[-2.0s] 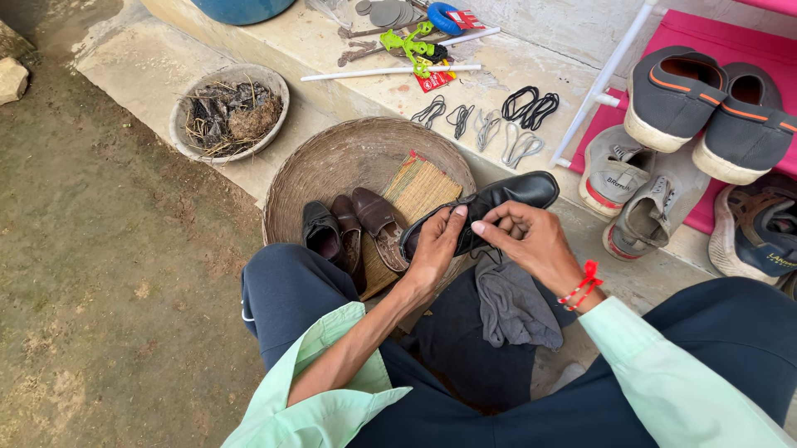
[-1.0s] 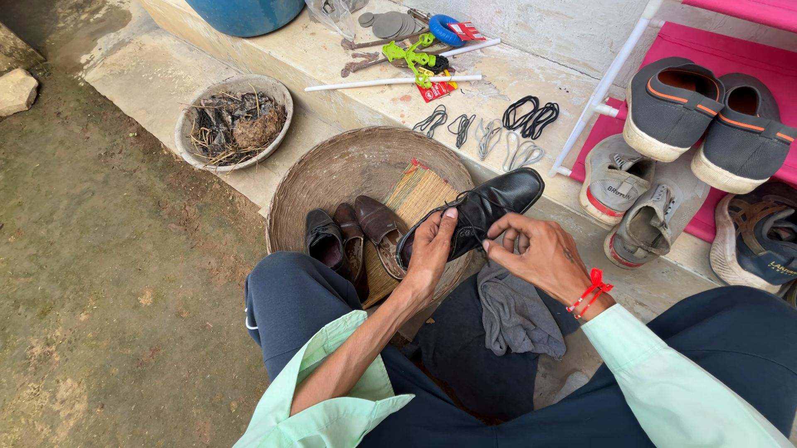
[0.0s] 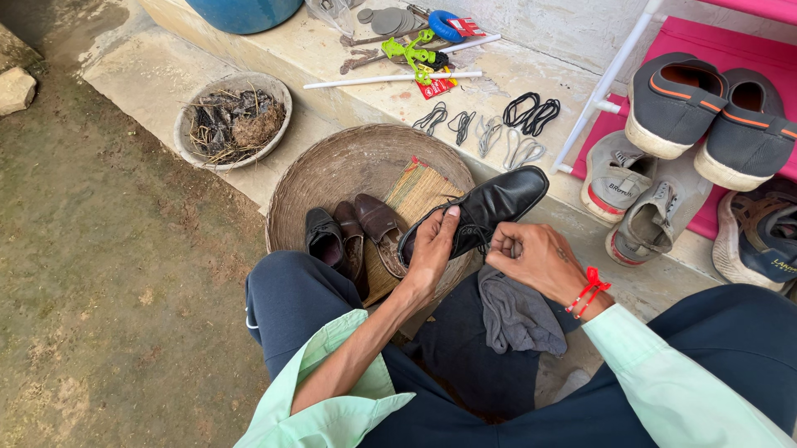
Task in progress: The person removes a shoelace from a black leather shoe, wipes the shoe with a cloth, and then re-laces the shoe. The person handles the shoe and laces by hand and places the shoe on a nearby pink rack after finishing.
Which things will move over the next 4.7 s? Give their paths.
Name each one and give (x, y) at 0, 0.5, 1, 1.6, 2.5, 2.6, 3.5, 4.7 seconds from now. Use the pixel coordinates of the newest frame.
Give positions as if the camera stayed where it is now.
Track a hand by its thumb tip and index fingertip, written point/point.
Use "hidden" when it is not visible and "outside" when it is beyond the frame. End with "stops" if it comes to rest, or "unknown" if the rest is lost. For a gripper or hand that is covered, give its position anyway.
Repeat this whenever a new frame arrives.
black leather shoe: (483, 210) (483, 211) (490, 215) (482, 214) (494, 250) stops
black shoelace: (481, 240) (483, 254) (489, 252) (506, 236) (498, 236) (507, 224) (504, 226) (495, 245)
left hand: (453, 208)/(465, 227) (452, 209)/(467, 220) (463, 212)/(478, 225) (454, 209)/(471, 220) (490, 245)/(483, 256) stops
right hand: (493, 256)/(502, 252) (492, 278)/(509, 273) (490, 237)/(492, 233) (534, 201)/(542, 180) (514, 210)/(509, 213) (535, 193)/(531, 196) (519, 208)/(519, 202) (504, 232)/(502, 227)

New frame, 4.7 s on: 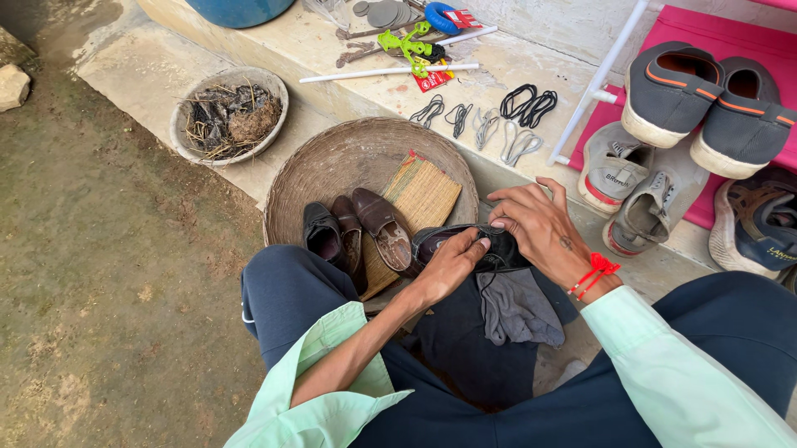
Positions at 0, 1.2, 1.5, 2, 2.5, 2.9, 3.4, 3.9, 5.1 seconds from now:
black leather shoe: (493, 248) (493, 240) (492, 245) (491, 244) (495, 239) (489, 243) (494, 234) (491, 217) (742, 232)
black shoelace: (491, 239) (486, 222) (484, 234) (486, 230) (510, 203) (486, 232) (508, 204) (561, 184) outside
left hand: (486, 243)/(480, 251) (481, 235)/(483, 243) (485, 238)/(479, 246) (483, 237)/(478, 247) (481, 234)/(475, 247) (482, 236)/(476, 246) (482, 230)/(477, 243) (477, 227)/(487, 224) outside
right hand: (500, 226)/(498, 221) (517, 206)/(505, 188) (518, 232)/(491, 218) (513, 219)/(489, 202) (541, 186)/(539, 181) (516, 223)/(474, 205) (525, 201)/(528, 193) (599, 179)/(580, 185) outside

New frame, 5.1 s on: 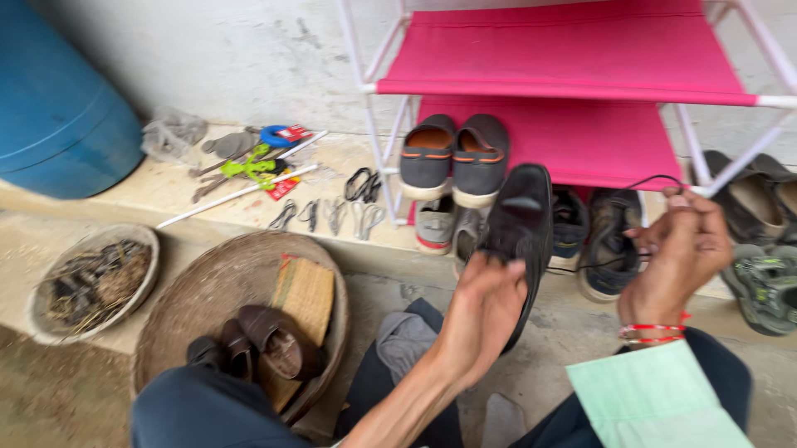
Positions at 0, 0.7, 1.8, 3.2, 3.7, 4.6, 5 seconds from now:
black leather shoe: (518, 239) (552, 165) (580, 162) stops
black shoelace: (641, 187) (602, 200) (428, 229) (301, 310) (324, 298) stops
left hand: (516, 265)/(512, 251) (570, 110)/(583, 109) (384, 232)/(422, 238) (235, 291)/(253, 284) (304, 307)/(321, 305) (315, 306)/(334, 308) (302, 299)/(323, 300)
right hand: (681, 197)/(674, 194) (625, 181)/(613, 178) (434, 236)/(429, 233) (322, 307)/(328, 304) (334, 279)/(341, 282) (329, 280)/(333, 283) (328, 293)/(329, 290)

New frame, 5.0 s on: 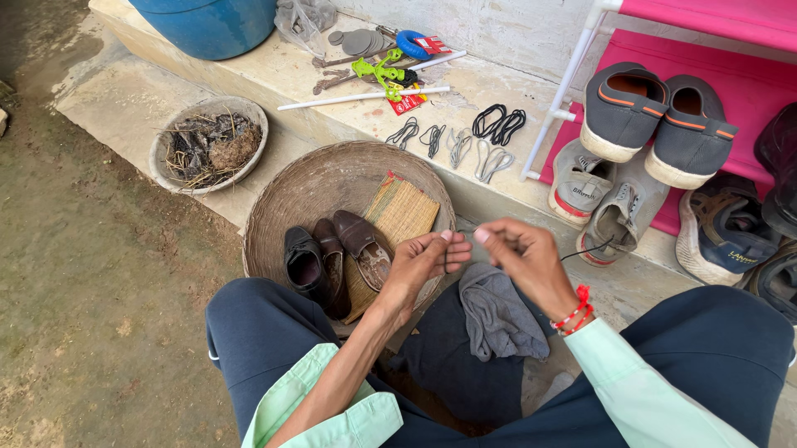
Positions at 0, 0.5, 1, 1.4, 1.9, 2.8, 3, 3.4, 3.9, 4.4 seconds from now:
black shoelace: (468, 233) (464, 245) (437, 215) (461, 240) (467, 234) (470, 253) (475, 246) stops
left hand: (446, 233)/(463, 240) (453, 232)/(464, 234) (358, 193)/(368, 196) (435, 219)/(446, 221) (429, 223)/(441, 229) (462, 240)/(478, 245) (470, 249)/(481, 254) (474, 254)/(485, 260) stops
right hand: (482, 236)/(478, 233) (475, 247)/(472, 240) (508, 228)/(506, 225) (477, 253)/(478, 246) (507, 234)/(506, 228) (488, 259)/(475, 248) (487, 246)/(479, 237) (490, 248)/(482, 226) (481, 251)/(472, 227) (484, 250)/(474, 226)

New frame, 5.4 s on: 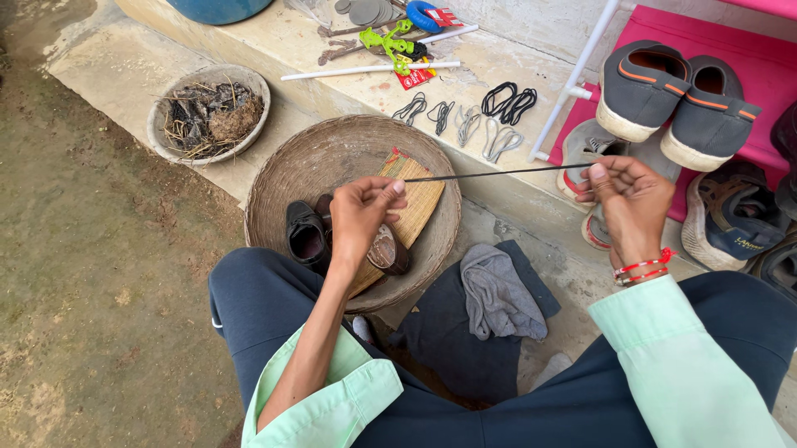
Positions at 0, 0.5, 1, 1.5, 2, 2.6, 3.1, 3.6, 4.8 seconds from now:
black shoelace: (496, 172) (436, 203) (437, 257) (475, 251) (484, 233) (483, 225) (476, 232) (480, 202) (433, 242)
left hand: (399, 185)/(399, 184) (349, 165)/(358, 164) (453, 207)/(459, 201) (477, 232)/(488, 236) (483, 237)/(491, 243) (462, 230)/(462, 230) (466, 237)/(465, 231) (455, 219)/(462, 216) (408, 197)/(423, 198)
right hand: (594, 166)/(592, 162) (515, 234)/(515, 227) (498, 250)/(489, 240) (494, 241)/(486, 229) (492, 242)/(486, 218) (502, 232)/(500, 213) (483, 240)/(478, 232) (501, 216)/(495, 229) (450, 252)/(442, 271)

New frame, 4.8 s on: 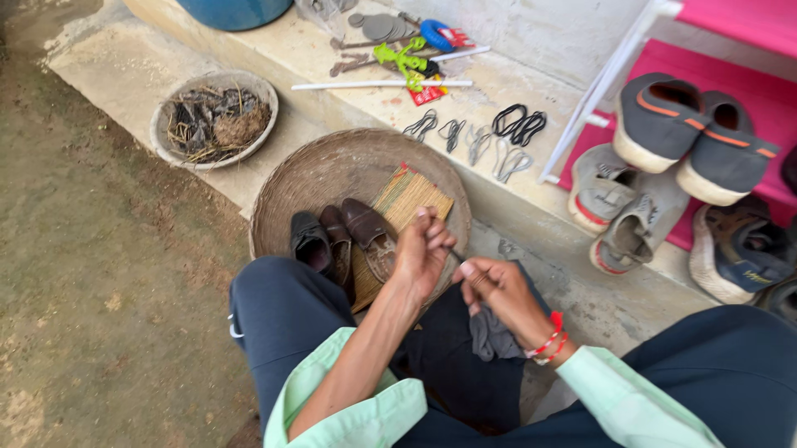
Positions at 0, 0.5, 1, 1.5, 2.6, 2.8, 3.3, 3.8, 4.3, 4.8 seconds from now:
black shoelace: (455, 255) (468, 163) (487, 91) (476, 101) (480, 111) stops
black leather shoe with laces: (311, 243) (311, 243) (311, 243) (311, 243) (322, 249) (325, 251) (350, 176) (390, 194) (425, 177) (504, 207)
grey cloth: (496, 333) (496, 333) (496, 333) (496, 333) (496, 333) (496, 333) (496, 333) (496, 333) (490, 313) hidden
left hand: (422, 208)/(436, 209) (421, 216)/(436, 212) (397, 193)/(416, 190) (351, 185)/(368, 182) (248, 222)/(257, 209) (248, 220)/(256, 205) (340, 203)/(368, 201) (363, 205)/(396, 198) (387, 196)/(414, 184) (428, 194)/(446, 194)
right hand: (465, 266)/(455, 283) (486, 164)/(474, 175) (491, 91)/(477, 98) (479, 93)/(480, 104) (332, 244)/(341, 240) (339, 239)/(343, 235) (385, 217)/(382, 208) (418, 248)/(417, 225) (495, 308)/(521, 282) (472, 332)/(490, 302)

